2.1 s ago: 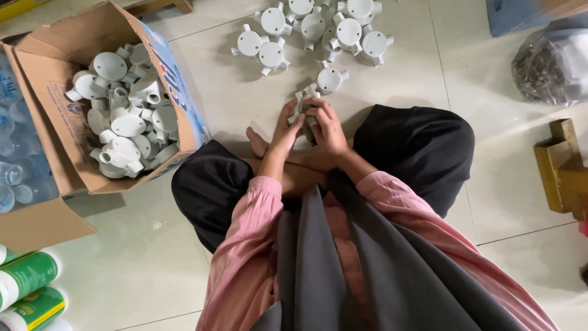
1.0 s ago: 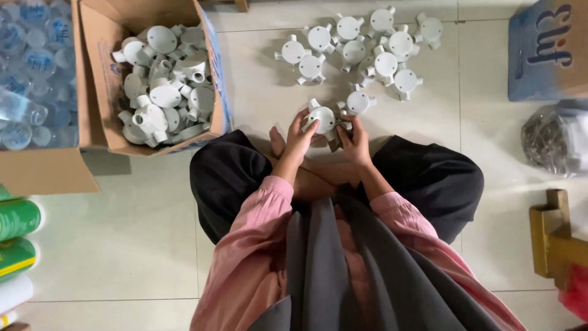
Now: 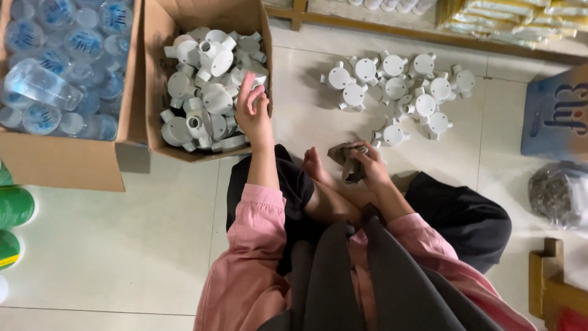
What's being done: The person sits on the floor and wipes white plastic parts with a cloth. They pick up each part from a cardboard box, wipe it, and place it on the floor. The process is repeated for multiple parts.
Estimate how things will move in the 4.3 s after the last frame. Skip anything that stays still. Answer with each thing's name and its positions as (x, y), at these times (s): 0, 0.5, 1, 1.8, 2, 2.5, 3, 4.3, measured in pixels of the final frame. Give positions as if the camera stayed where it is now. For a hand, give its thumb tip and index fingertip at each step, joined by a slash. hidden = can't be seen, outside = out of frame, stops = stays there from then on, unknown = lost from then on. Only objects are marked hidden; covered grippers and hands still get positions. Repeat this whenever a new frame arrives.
gray-brown wiping cloth: (347, 160) (413, 166) (378, 163) (390, 166) (401, 158) (394, 168) (393, 168) (388, 169)
white plastic junction box: hidden (373, 156) (365, 161) (378, 168) (376, 166) (377, 172) (374, 170) (379, 167)
left hand: (265, 94)/(247, 74) (357, 159)/(366, 140) (363, 172)/(361, 146) (387, 171)/(377, 158) (383, 174)/(376, 155) (376, 179)/(377, 165) (380, 173)/(378, 162) (383, 172)/(375, 157)
right hand: (353, 151)/(353, 145) (410, 165)/(416, 156) (374, 162)/(378, 154) (385, 157)/(385, 153) (403, 154)/(405, 144) (394, 156)/(392, 161) (389, 159)/(390, 160) (403, 156)/(394, 159)

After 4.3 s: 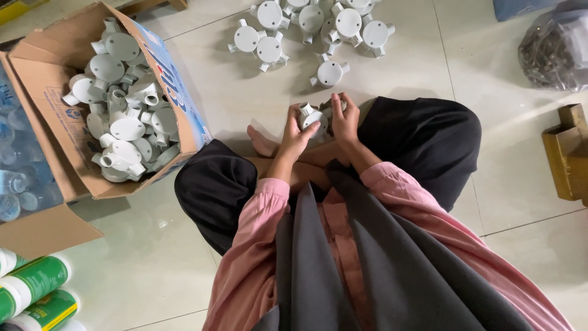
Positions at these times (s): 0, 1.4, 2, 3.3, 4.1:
gray-brown wiping cloth: (331, 114) (322, 112) (337, 102) (324, 117) (299, 121)
white plastic junction box: (311, 120) (294, 111) (297, 111) (287, 106) (287, 104)
left hand: (319, 122)/(307, 109) (280, 103)/(280, 100) (287, 110)/(279, 111) (276, 99)/(271, 101) (266, 105)/(273, 108)
right hand: (337, 94)/(334, 100) (331, 96)/(318, 97) (323, 99)/(331, 90) (317, 117)/(317, 105) (293, 127)/(286, 108)

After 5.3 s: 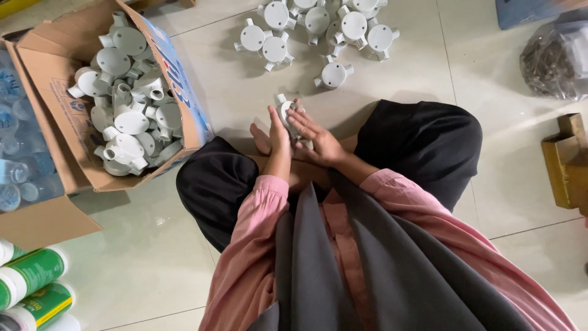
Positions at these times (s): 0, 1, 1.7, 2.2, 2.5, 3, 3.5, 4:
gray-brown wiping cloth: (301, 129) (324, 101) (173, 140) (294, 104) (378, 88) (359, 79) (311, 113) (287, 132)
white plastic junction box: (288, 114) (294, 112) (121, 124) (132, 152) stops
white plastic junction box: (334, 74) (334, 74) (334, 74) (334, 74) (334, 74) (331, 81) (289, 116) (282, 121)
left hand: (279, 94)/(289, 103) (285, 109)/(280, 105) (147, 135)/(113, 144) (248, 114)/(243, 93) (320, 123)/(316, 103) (323, 93)/(317, 79) (275, 104)/(274, 108) (264, 113)/(282, 102)
right hand: (295, 139)/(290, 113) (315, 93)/(318, 91) (162, 139)/(150, 125) (293, 95)/(294, 91) (377, 73)/(379, 72) (355, 68)/(357, 61) (305, 118)/(299, 97) (283, 147)/(278, 123)

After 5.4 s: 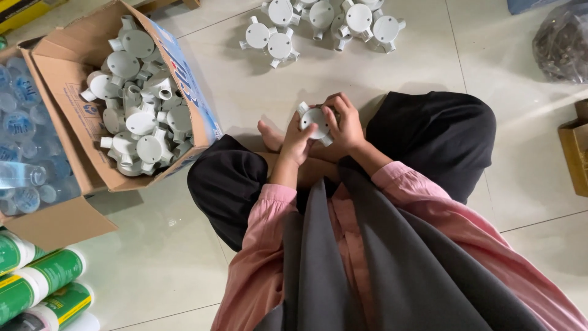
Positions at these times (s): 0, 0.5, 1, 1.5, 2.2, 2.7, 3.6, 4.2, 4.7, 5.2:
gray-brown wiping cloth: (332, 115) (331, 112) (338, 95) (344, 93) (337, 106) (345, 107) (336, 115) (342, 107) (332, 102) (360, 101)
white plastic junction box: (314, 122) (312, 117) (319, 119) (327, 125) (316, 118) (299, 111) (313, 112) (322, 120) (313, 117) (322, 115)
left hand: (312, 119)/(313, 106) (323, 125)/(313, 105) (320, 119)/(316, 106) (332, 126)/(326, 111) (314, 116)/(310, 111) (298, 110)/(292, 108) (304, 114)/(303, 108) (322, 125)/(307, 112) (320, 125)/(305, 114) (316, 120)/(303, 109)
right hand: (325, 107)/(323, 107) (330, 95)/(321, 96) (346, 84)/(332, 78) (341, 80)/(332, 89) (339, 98)/(333, 91) (355, 94)/(348, 97) (323, 112)/(327, 103) (330, 104)/(331, 96) (330, 106)/(329, 95) (363, 84)/(357, 93)

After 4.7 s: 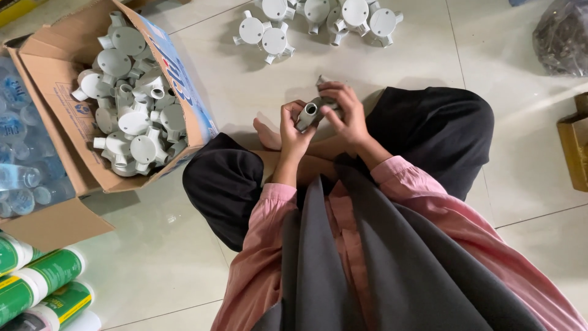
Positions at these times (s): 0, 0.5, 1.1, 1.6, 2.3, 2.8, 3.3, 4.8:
gray-brown wiping cloth: (328, 99) (357, 97) (301, 128) (303, 123) (302, 124) (305, 125) (332, 119) (356, 91)
white plastic junction box: (309, 114) (319, 112) (280, 105) (303, 105) (289, 116) (299, 113) (268, 105) (122, 57)
left hand: (317, 122)/(301, 111) (312, 117)/(299, 106) (280, 106)/(256, 111) (287, 110)/(287, 110) (277, 107)/(289, 98) (297, 101)/(305, 102) (236, 97)/(243, 104) (289, 89)/(271, 64)
right hand: (326, 103)/(324, 92) (360, 80)/(354, 89) (303, 140)/(290, 126) (304, 132)/(292, 119) (302, 136)/(293, 113) (308, 126)/(298, 107) (329, 97)/(323, 100) (353, 91)/(354, 75)

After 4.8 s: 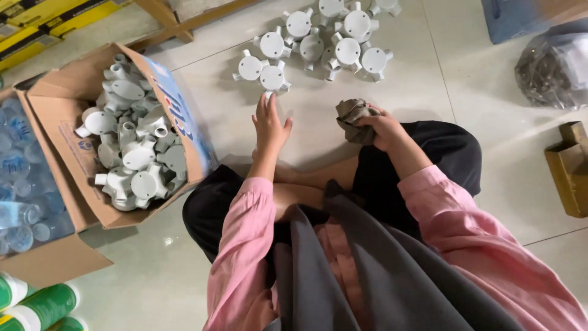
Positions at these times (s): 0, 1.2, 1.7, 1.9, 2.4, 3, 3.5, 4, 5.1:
gray-brown wiping cloth: (355, 120) (330, 141) (326, 134) (327, 144) (342, 146) (335, 145) (333, 143) (332, 144) (327, 146)
white plastic junction box: (272, 78) (304, 138) (304, 140) (310, 148) (311, 149) (312, 153) (310, 151) (305, 150) (308, 162)
left hand: (289, 118)/(272, 94) (296, 140)/(290, 131) (306, 150)/(290, 126) (311, 153)/(301, 133) (308, 157)/(300, 134) (306, 164)/(306, 138) (303, 162)/(303, 137) (298, 162)/(299, 137) (299, 174)/(309, 148)
right hand: (352, 121)/(353, 105) (326, 139)/(315, 119) (325, 141)/(319, 117) (327, 155)/(318, 132) (332, 154)/(333, 151) (327, 151)/(325, 149) (327, 147)/(316, 125) (321, 147)/(313, 128) (321, 146)/(317, 146)

